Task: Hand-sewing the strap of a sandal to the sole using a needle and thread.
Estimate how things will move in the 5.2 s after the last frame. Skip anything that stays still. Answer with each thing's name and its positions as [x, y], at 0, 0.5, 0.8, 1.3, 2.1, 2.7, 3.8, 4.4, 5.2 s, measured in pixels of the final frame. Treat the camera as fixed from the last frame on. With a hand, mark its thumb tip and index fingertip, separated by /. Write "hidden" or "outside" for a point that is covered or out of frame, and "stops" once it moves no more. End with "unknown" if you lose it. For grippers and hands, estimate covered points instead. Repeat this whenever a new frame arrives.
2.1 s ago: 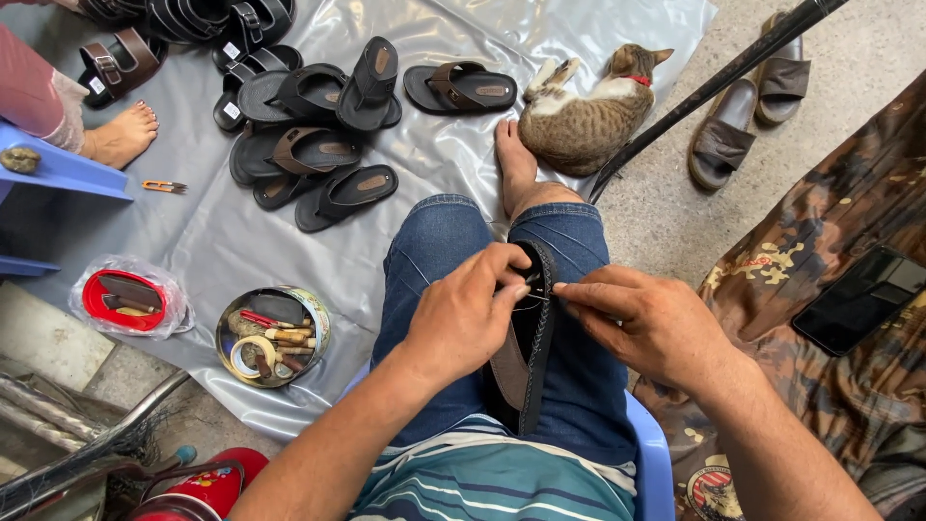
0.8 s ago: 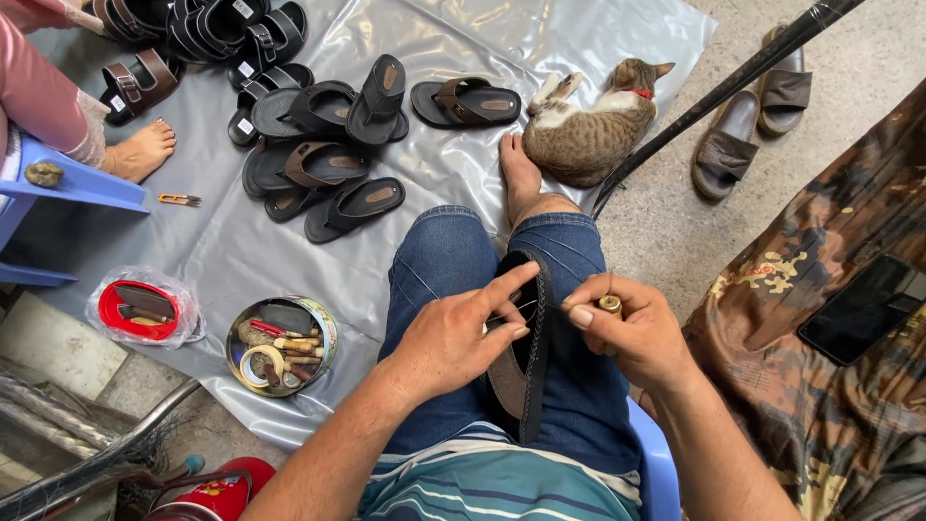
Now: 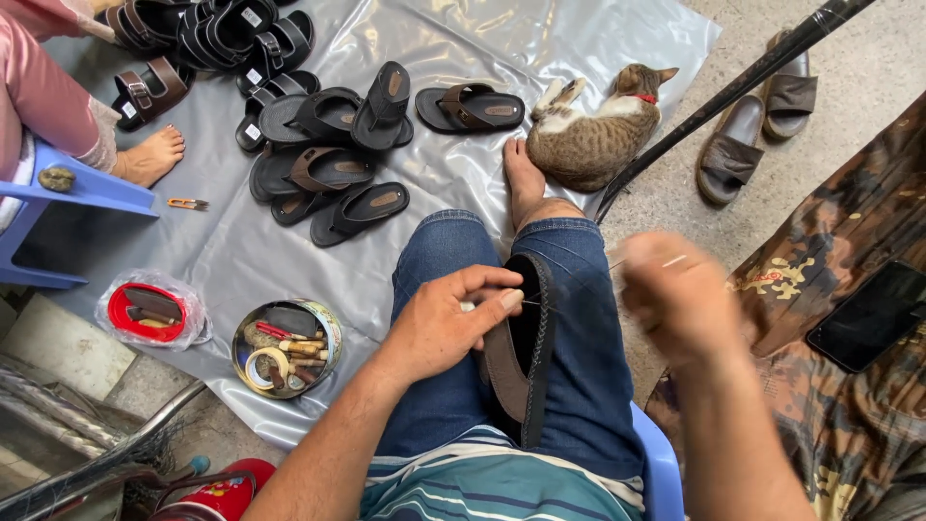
wooden-handled sewing awl: [671, 265] [790, 240] [609, 304] [615, 312] [641, 274] hidden hidden [579, 304] hidden
thin white sewing thread: [532, 302] [554, 305] [547, 305] [545, 306] [520, 294] [543, 312] hidden [519, 310] [543, 312]
left hand: [511, 299]/[520, 282] [489, 322]/[483, 327] [492, 338]/[500, 345] [542, 345]/[525, 294] [451, 266]/[457, 272] [539, 327]/[533, 303] [554, 316]/[559, 307] [552, 311]/[564, 300] [540, 324]/[565, 266]
right hand: [631, 257]/[636, 270] [755, 229]/[759, 195] [562, 299]/[559, 294] [571, 302]/[559, 297] [628, 293]/[599, 271] [602, 321]/[557, 301] [588, 315]/[571, 305] [587, 319]/[569, 305] [588, 322]/[560, 303]

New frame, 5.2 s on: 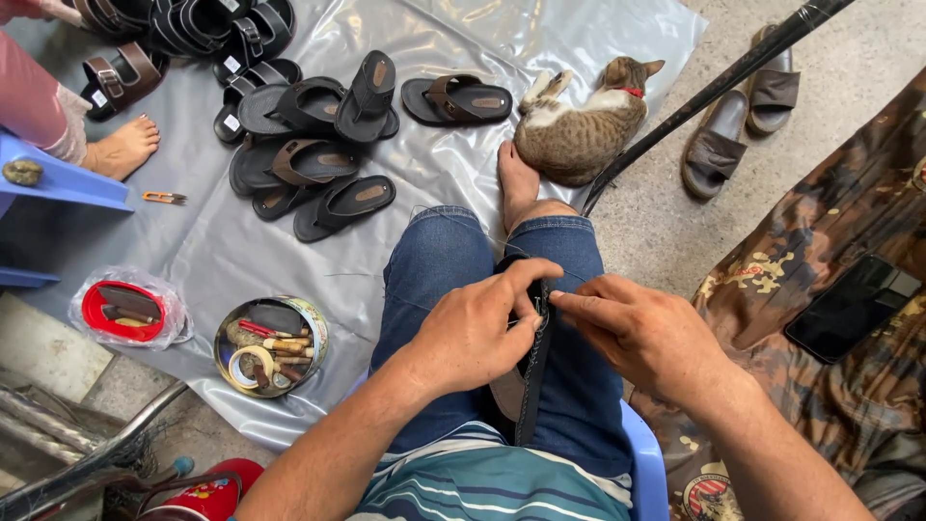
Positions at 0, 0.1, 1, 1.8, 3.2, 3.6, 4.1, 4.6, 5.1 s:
wooden-handled sewing awl: hidden hidden [602, 318] [804, 228] [609, 316] hidden hidden hidden [576, 295]
thin white sewing thread: [533, 311] [537, 312] [519, 313] [559, 300] [556, 315] [512, 295] [512, 314] [521, 312] [531, 310]
left hand: [531, 323]/[555, 265] [530, 306]/[562, 277] [520, 339]/[539, 267] [494, 313]/[502, 316] [548, 336]/[560, 286] [304, 225]/[268, 206] [540, 310]/[537, 303] [548, 309]/[548, 302] [543, 306]/[550, 299]
right hand: [578, 320]/[551, 301] [601, 331]/[564, 305] [564, 318]/[545, 307] [774, 214]/[747, 188] [568, 322]/[575, 325] [595, 318]/[556, 289] [598, 306]/[555, 290] [597, 314]/[562, 289] [584, 302]/[560, 290]

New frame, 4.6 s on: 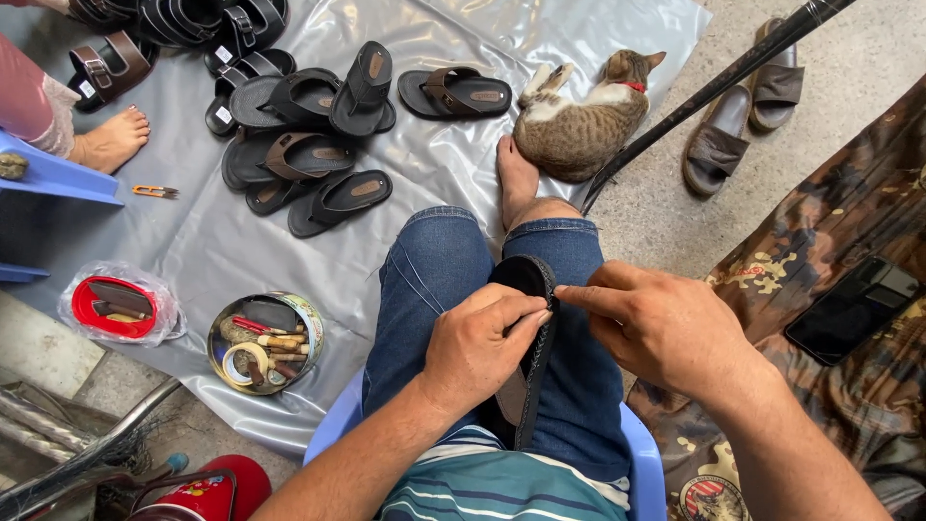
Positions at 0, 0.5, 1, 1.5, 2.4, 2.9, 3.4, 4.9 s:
wooden-handled sewing awl: hidden [573, 300] [571, 300] [573, 300] [602, 310] [608, 285] [805, 221] [625, 272]
thin white sewing thread: [516, 317] [526, 315] [536, 313] [536, 307] [544, 314] [536, 297] [549, 296] [544, 303]
left hand: [544, 313]/[544, 306] [539, 310]/[546, 303] [529, 322]/[528, 314] [524, 302]/[534, 270] [524, 329]/[548, 265] [513, 294]/[523, 258] [494, 326]/[498, 327] [534, 317]/[536, 294]
right hand: [594, 318]/[559, 292] [581, 307]/[556, 294] [574, 311]/[560, 302] [573, 315]/[558, 299] [564, 326]/[565, 326] [569, 279]/[567, 270] [788, 188]/[810, 162] [571, 275]/[567, 260]

